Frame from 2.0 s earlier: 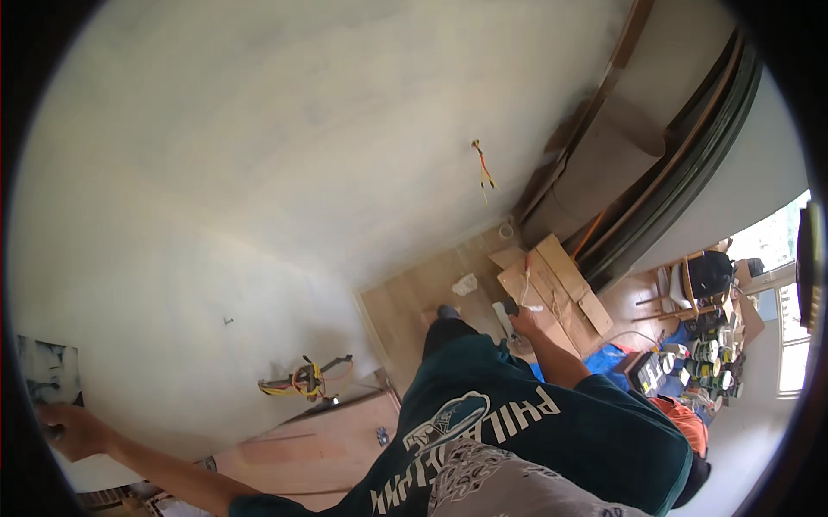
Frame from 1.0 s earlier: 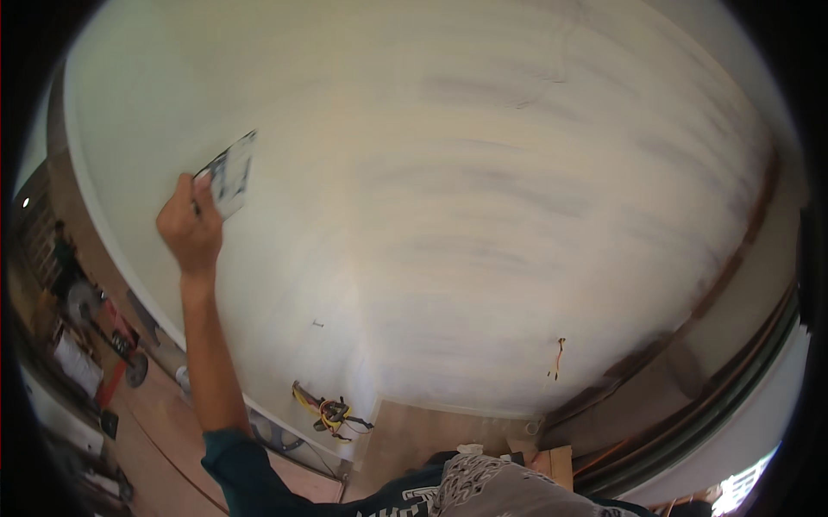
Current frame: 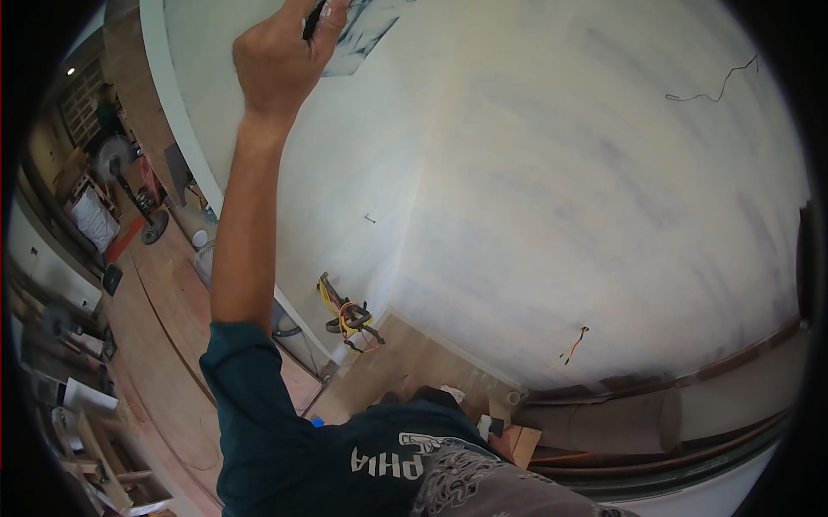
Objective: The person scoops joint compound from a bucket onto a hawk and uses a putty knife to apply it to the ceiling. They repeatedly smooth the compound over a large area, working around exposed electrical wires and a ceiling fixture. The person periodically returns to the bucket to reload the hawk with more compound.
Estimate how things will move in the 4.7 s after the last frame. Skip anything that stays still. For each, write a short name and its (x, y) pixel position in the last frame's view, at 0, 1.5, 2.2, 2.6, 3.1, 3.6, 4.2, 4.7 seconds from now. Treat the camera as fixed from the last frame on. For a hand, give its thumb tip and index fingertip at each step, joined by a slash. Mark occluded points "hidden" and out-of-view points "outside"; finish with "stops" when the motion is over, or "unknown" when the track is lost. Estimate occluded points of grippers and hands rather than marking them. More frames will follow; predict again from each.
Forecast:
wide metal scraper blade (hawk): (362, 32) (361, 194) (362, 197) (353, 208) (342, 218) (338, 223) (343, 220) (355, 208)
black-handled putty knife: (490, 427) (493, 425) (490, 430) (493, 428) (491, 424) (492, 429) (492, 432) (504, 416)
left hand: outside/(313, 19) (366, 184)/(339, 187) (366, 181)/(341, 182) (369, 177)/(345, 177) (373, 178)/(351, 174) (371, 179)/(349, 175) (370, 179)/(349, 174) (356, 174)/(337, 168)
right hand: (490, 435)/(494, 436) (489, 435)/(497, 433) (488, 435)/(491, 435) (490, 436)/(493, 434) (490, 432)/(493, 430) (488, 436)/(493, 435) (487, 437)/(492, 439) (504, 419)/(503, 415)

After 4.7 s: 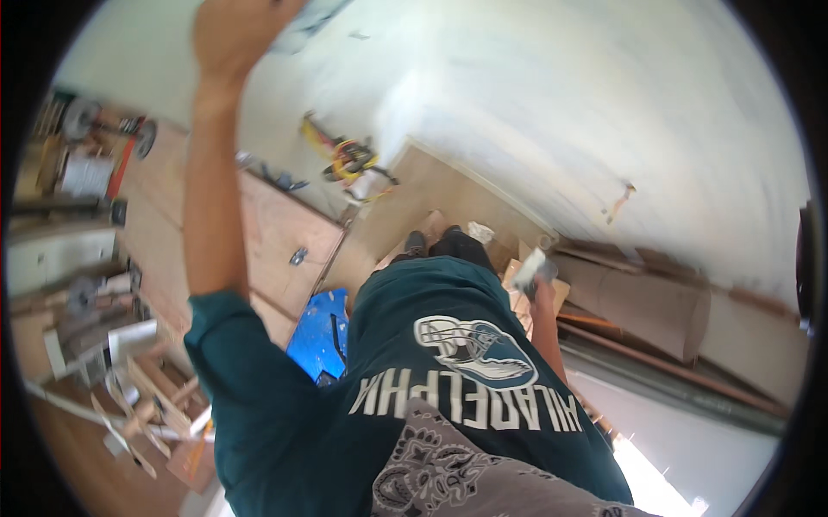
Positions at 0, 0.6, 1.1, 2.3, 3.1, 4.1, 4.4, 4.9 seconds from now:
wide metal scraper blade (hawk): (310, 22) (364, 91) (407, 224) (387, 239) (362, 407) (373, 488) stops
black-handled putty knife: (536, 269) (542, 195) (480, 185) (429, 240) (403, 332) (364, 482) stops
left hand: outside (320, 83)/(318, 74) (387, 235)/(395, 225) (377, 317)/(389, 314) (363, 403)/(362, 393) (368, 482)/(366, 483) (379, 481)/(379, 474) (429, 380)/(428, 373)
right hand: (535, 273)/(534, 268) (548, 204)/(547, 191) (475, 183)/(472, 190) (413, 232)/(415, 244) (392, 321)/(390, 325) (416, 355)/(411, 350) (424, 354)/(418, 350) (434, 377)/(432, 375)

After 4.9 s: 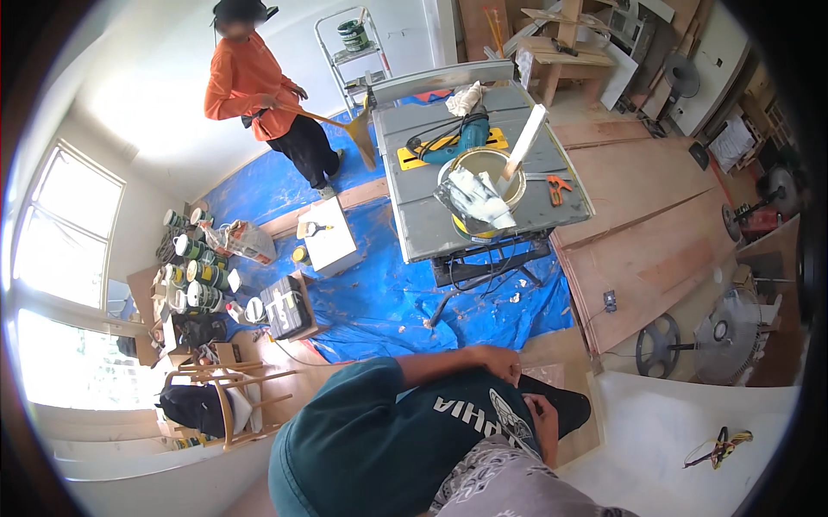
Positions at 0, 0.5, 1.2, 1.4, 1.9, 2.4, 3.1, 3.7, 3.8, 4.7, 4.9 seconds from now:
left hand: (512, 385)/(514, 385) (515, 397)/(514, 395) (511, 446)/(511, 444) (522, 441)/(522, 439) (394, 342)/(389, 343) (459, 358)/(460, 352) (474, 376)/(479, 372) (473, 375)/(472, 367) (473, 375)/(474, 367) (469, 376)/(474, 369) (469, 357)/(471, 357)
right hand: (526, 401)/(526, 398) (538, 403)/(536, 404) (507, 460)/(505, 462) (506, 467)/(500, 466) (494, 465)/(490, 463) (535, 426)/(537, 423) (512, 374)/(511, 371) (493, 372)/(494, 370) (489, 374)/(491, 371) (485, 382)/(488, 380) (549, 385)/(534, 381)

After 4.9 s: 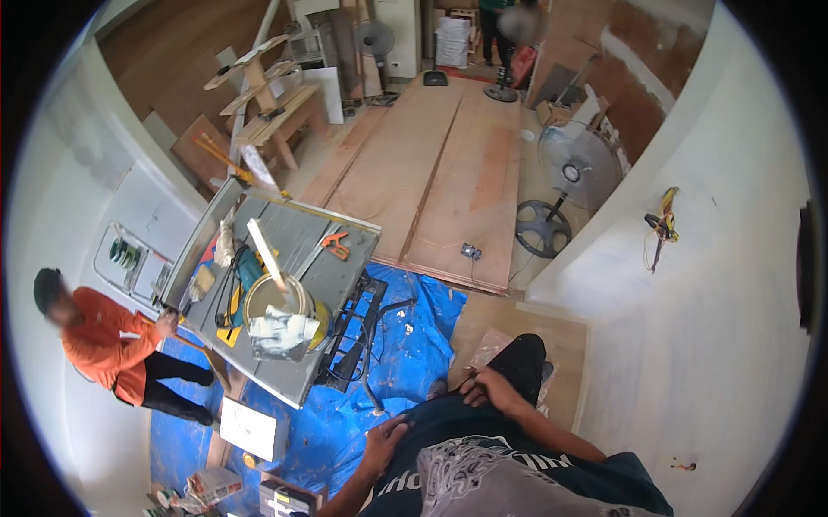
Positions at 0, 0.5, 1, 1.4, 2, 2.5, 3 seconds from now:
black waist bag: hidden (552, 459) hidden hidden hidden (548, 390) (557, 302)
left hand: (405, 423)/(409, 419) (338, 461)/(347, 461) (346, 462)/(351, 464) (370, 417)/(369, 415) (379, 422)/(373, 415) (468, 243)/(467, 243) (500, 164)/(498, 171)
right hand: (479, 373)/(467, 382) (557, 451)/(549, 458) (529, 479)/(519, 486) (525, 474)/(517, 481) (529, 442)/(521, 450) (532, 412)/(520, 420) (537, 310)/(531, 318)

